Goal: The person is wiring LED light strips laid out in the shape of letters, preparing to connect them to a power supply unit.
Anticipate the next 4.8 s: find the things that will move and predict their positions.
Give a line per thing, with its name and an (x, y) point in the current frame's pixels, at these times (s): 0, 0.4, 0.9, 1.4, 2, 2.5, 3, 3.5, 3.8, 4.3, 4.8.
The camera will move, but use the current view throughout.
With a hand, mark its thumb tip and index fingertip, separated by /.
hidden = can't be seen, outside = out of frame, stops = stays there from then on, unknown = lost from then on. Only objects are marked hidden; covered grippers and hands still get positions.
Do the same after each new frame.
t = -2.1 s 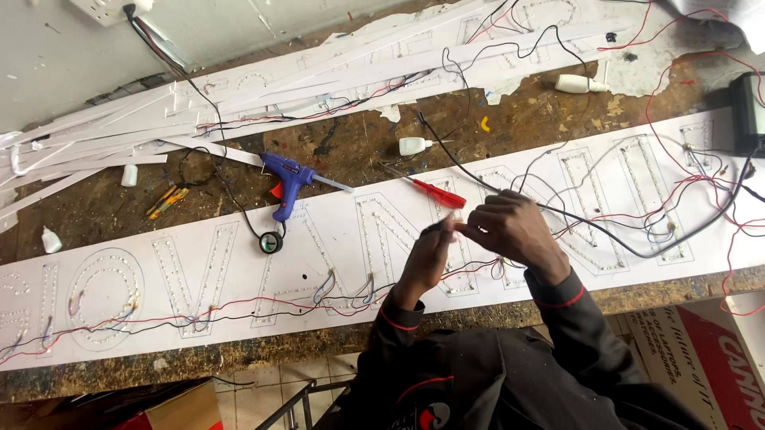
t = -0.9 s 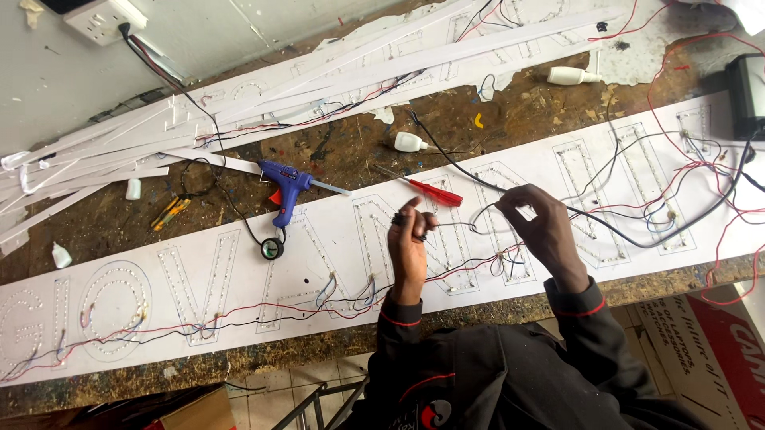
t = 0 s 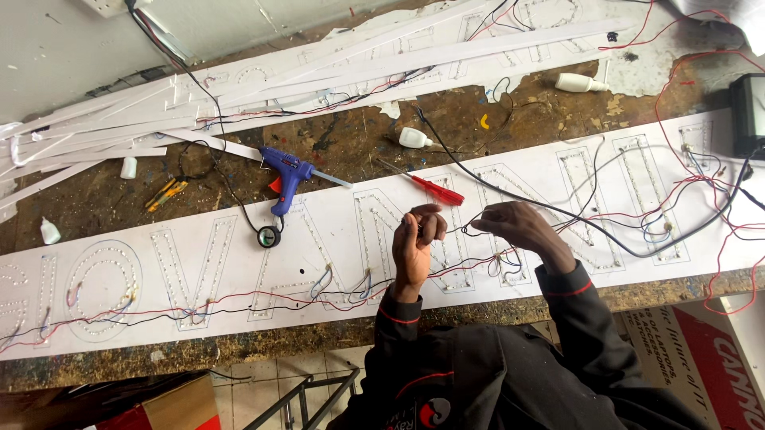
coil of thin black wire: (421, 223) (409, 226) (418, 221) (410, 227) (392, 225) (401, 225) (424, 228) stops
long loose thin black wire: (592, 179) (600, 179) (594, 169) (561, 176) (557, 173) (560, 170) (567, 163) (564, 164) (565, 163) (552, 163) (558, 155)
left hand: (405, 215)/(440, 207) (395, 208)/(405, 195) (391, 209)/(406, 197) (383, 212)/(398, 200) (365, 211)/(375, 198) (383, 209)/(390, 197) (410, 208)/(419, 205) (399, 212)/(407, 207) (400, 214)/(407, 207) stops
right hand: (475, 227)/(485, 234) (496, 210)/(502, 183) (453, 227)/(459, 204) (447, 241)/(459, 221) (463, 234)/(477, 239) (466, 233)/(456, 230) (480, 228)/(464, 214) (499, 224)/(494, 222) (487, 232)/(492, 233) (482, 230)/(488, 228) (490, 225)/(501, 210)

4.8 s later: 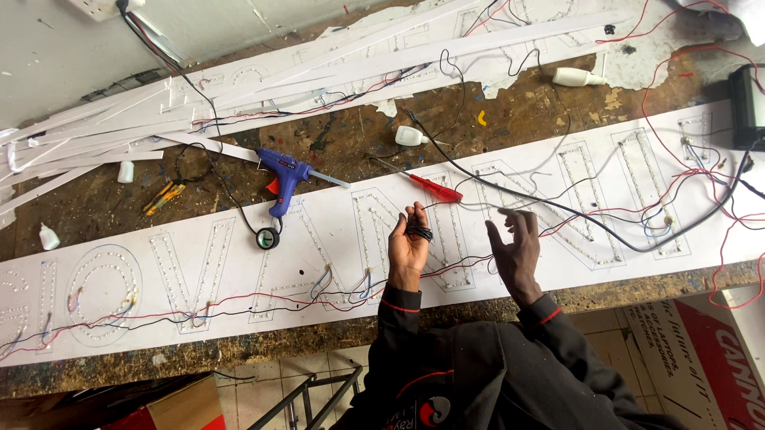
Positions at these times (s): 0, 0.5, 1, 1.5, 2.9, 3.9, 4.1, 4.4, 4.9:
coil of thin black wire: (418, 228) (419, 229) (415, 225) (421, 226) (400, 227) (355, 232) (359, 221) (337, 226) (386, 221)
left hand: (403, 214)/(409, 209) (405, 211)/(408, 206) (401, 213)/(407, 203) (418, 215)/(424, 206) (400, 211)/(408, 207) (353, 219)/(357, 212) (357, 208)/(362, 201) (324, 214)/(330, 207) (383, 209)/(389, 200)
right hand: (488, 222)/(500, 206) (481, 225)/(478, 243) (495, 215)/(485, 231) (488, 196)/(476, 194) (479, 223)/(470, 219) (485, 194)/(488, 200) (499, 181)/(496, 188) (503, 206)/(513, 179) (451, 224)/(444, 215)

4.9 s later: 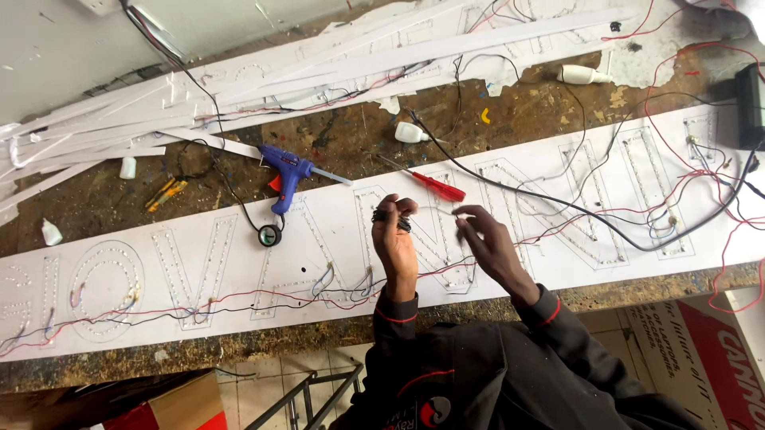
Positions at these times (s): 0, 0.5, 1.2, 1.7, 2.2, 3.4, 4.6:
coil of thin black wire: (392, 219) (419, 250) (443, 240) (416, 252) hidden (452, 250) (463, 234)
left hand: (389, 206)/(395, 197) (424, 241)/(459, 241) (427, 218)/(453, 210) (403, 228)/(437, 225) (481, 243)/(486, 280) (425, 233)/(480, 243) (460, 236)/(483, 220)
right hand: (457, 222)/(451, 212) (450, 245)/(454, 252) (448, 237)/(451, 242) (434, 274)/(445, 282) (466, 252)/(464, 243) (444, 267)/(436, 230) (452, 258)/(451, 223)

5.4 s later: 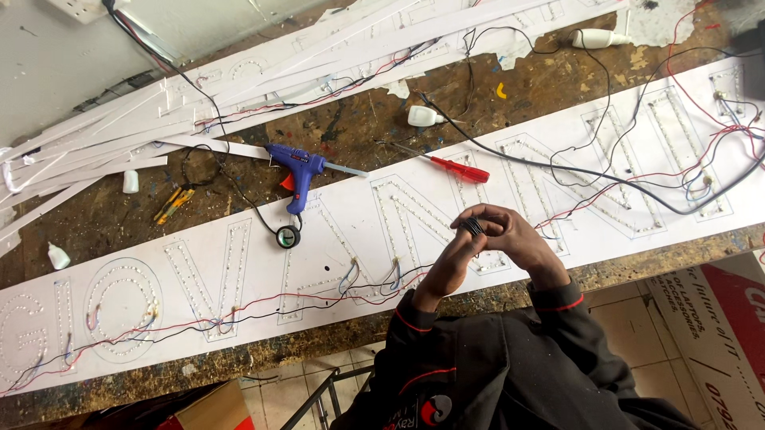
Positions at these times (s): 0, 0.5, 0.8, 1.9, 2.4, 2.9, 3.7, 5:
coil of thin black wire: (472, 226) (443, 180) (421, 102) (394, 57) stops
long loose thin black wire: (602, 113) (602, 113) (602, 113) (496, 114) (536, 107) (544, 132) (646, 147) (668, 173)
left hand: (490, 233)/(503, 227) (421, 189)/(424, 183) (406, 168)/(405, 166) (382, 107)/(392, 106) (498, 184)/(515, 185) (511, 133)/(518, 135) outside outside
right hand: (467, 247)/(459, 215) (424, 200)/(426, 163) (409, 114)/(417, 101) (418, 127)/(414, 122) (477, 150)/(482, 119) (497, 163)/(493, 158) (715, 126)/(711, 107) outside

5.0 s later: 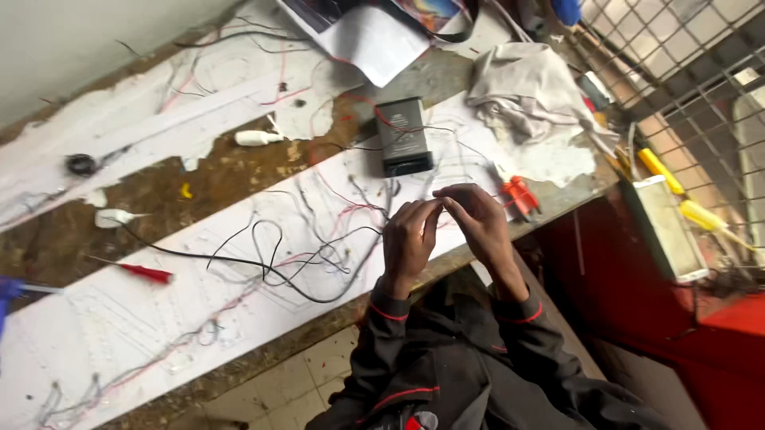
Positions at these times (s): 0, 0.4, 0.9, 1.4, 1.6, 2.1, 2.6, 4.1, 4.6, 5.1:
long loose thin black wire: (323, 245) (331, 248) (311, 208) (293, 246) (275, 243) (262, 237) (254, 218) (272, 214) (283, 230) (281, 199)
orange-handled pliers: (515, 191) (508, 184) (552, 163) (426, 207) (413, 209) (384, 205) (379, 198) (419, 190) (400, 196) (406, 191)
left hand: (442, 207)/(446, 204) (452, 197)/(456, 194) (431, 187)/(432, 183) (393, 189)/(396, 179) (380, 190)/(382, 182) (347, 181)/(353, 177) (351, 182)/(355, 190) (353, 191)/(365, 193) (373, 185)/(385, 178) (376, 185)/(380, 173)
right hand: (435, 201)/(437, 191) (506, 205)/(520, 195) (554, 180)/(549, 189) (430, 219)/(421, 209) (417, 223)/(414, 217) (396, 220)/(378, 222) (398, 201)/(384, 220) (399, 210)/(400, 203) (384, 212)/(394, 187) (392, 207)/(403, 201)

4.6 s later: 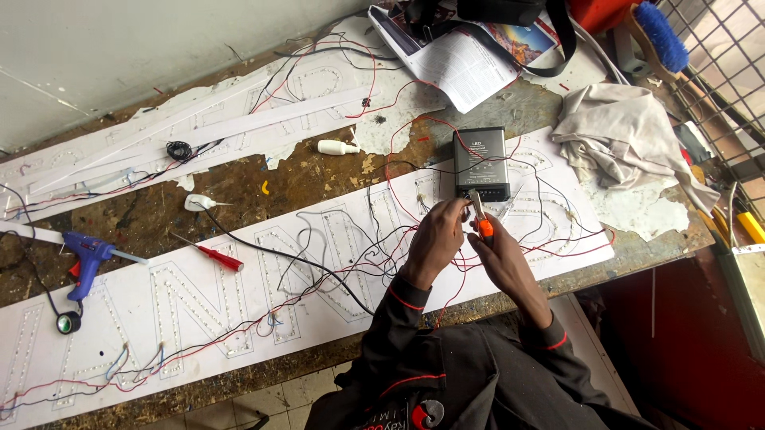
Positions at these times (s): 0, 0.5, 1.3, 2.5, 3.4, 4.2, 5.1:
long loose thin black wire: (365, 239) (374, 209) (376, 192) (364, 205) (396, 206) (374, 211) (375, 211)
orange-handled pliers: (483, 225) (489, 220) (468, 183) (567, 190) (516, 187) (475, 228) (483, 222)
left hand: (459, 210)/(472, 204) (468, 211)/(474, 200) (409, 177)/(431, 192) (392, 196)/(407, 194) (473, 195)/(483, 209) (420, 192)/(430, 209) (436, 203)/(439, 216)
right hand: (468, 238)/(479, 215) (474, 234)/(483, 229) (462, 186)/(465, 183) (542, 184)/(540, 194) (472, 189)/(481, 200) (459, 233)/(462, 235) (467, 221)/(466, 236)

